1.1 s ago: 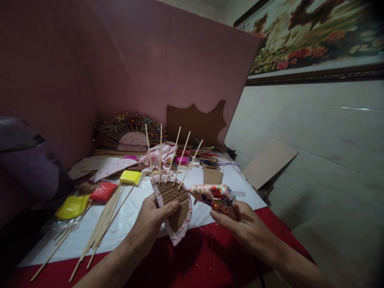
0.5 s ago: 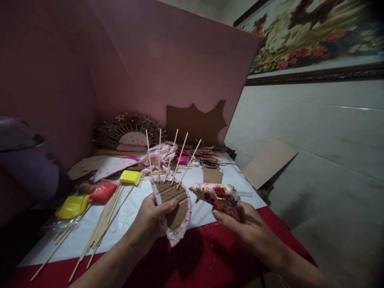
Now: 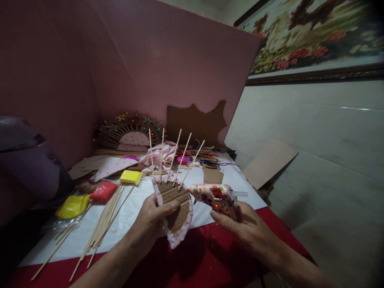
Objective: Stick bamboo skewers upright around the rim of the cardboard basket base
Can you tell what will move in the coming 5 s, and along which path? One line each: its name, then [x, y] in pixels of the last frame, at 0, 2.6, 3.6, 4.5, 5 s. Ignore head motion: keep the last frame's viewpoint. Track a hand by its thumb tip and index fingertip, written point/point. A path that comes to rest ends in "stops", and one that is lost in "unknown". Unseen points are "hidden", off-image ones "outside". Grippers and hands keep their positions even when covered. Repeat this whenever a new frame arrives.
fabric-edged cardboard basket base with skewers: [175, 209] [161, 209] [175, 209] stops
floral-patterned hot glue gun: [217, 198] [235, 207] stops
left hand: [180, 203]/[185, 193] [166, 201]/[173, 187] [183, 203]/[186, 193] stops

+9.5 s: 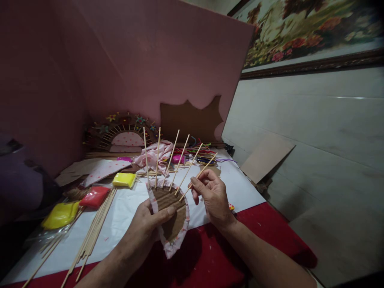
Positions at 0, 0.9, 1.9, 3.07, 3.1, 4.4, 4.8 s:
right hand: [193, 177]/[199, 181] [193, 177]/[199, 181] [194, 177]/[199, 181] [191, 181]/[194, 185] [191, 181]/[194, 185] [190, 182]/[193, 188] [189, 183]/[193, 189]

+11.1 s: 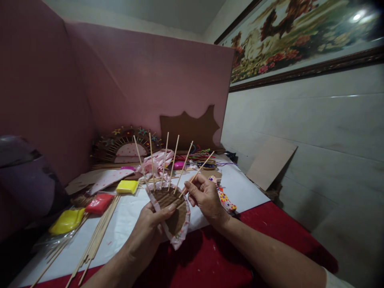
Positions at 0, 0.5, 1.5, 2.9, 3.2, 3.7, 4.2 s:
fabric-edged cardboard basket base with skewers: [172, 211] [172, 211] [172, 212] [168, 207] stops
floral-patterned hot glue gun: [222, 196] [222, 196] [222, 196] [222, 196] [222, 196] [217, 192] [214, 190]
bamboo skewer: [197, 174] [197, 175] [197, 174] [187, 166] stops
left hand: [179, 204]/[180, 192] [179, 205]/[180, 194] [179, 205]/[180, 193] [174, 199]/[176, 190] [173, 199]/[173, 188] stops
right hand: [185, 181]/[189, 187] [186, 181]/[189, 187] [186, 182]/[190, 187] [192, 176]/[194, 180] [200, 169]/[198, 177] [197, 173]/[198, 174] [214, 202]/[219, 191]

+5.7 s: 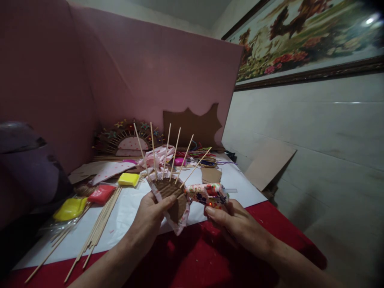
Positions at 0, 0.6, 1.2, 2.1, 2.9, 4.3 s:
floral-patterned hot glue gun: [210, 196] [211, 198] [212, 198] [213, 198] [216, 198] [218, 199]
right hand: [207, 208]/[215, 225] [208, 211]/[220, 226] [209, 211]/[220, 226] [210, 211]/[219, 225] [212, 211]/[221, 225] [215, 211]/[230, 227]

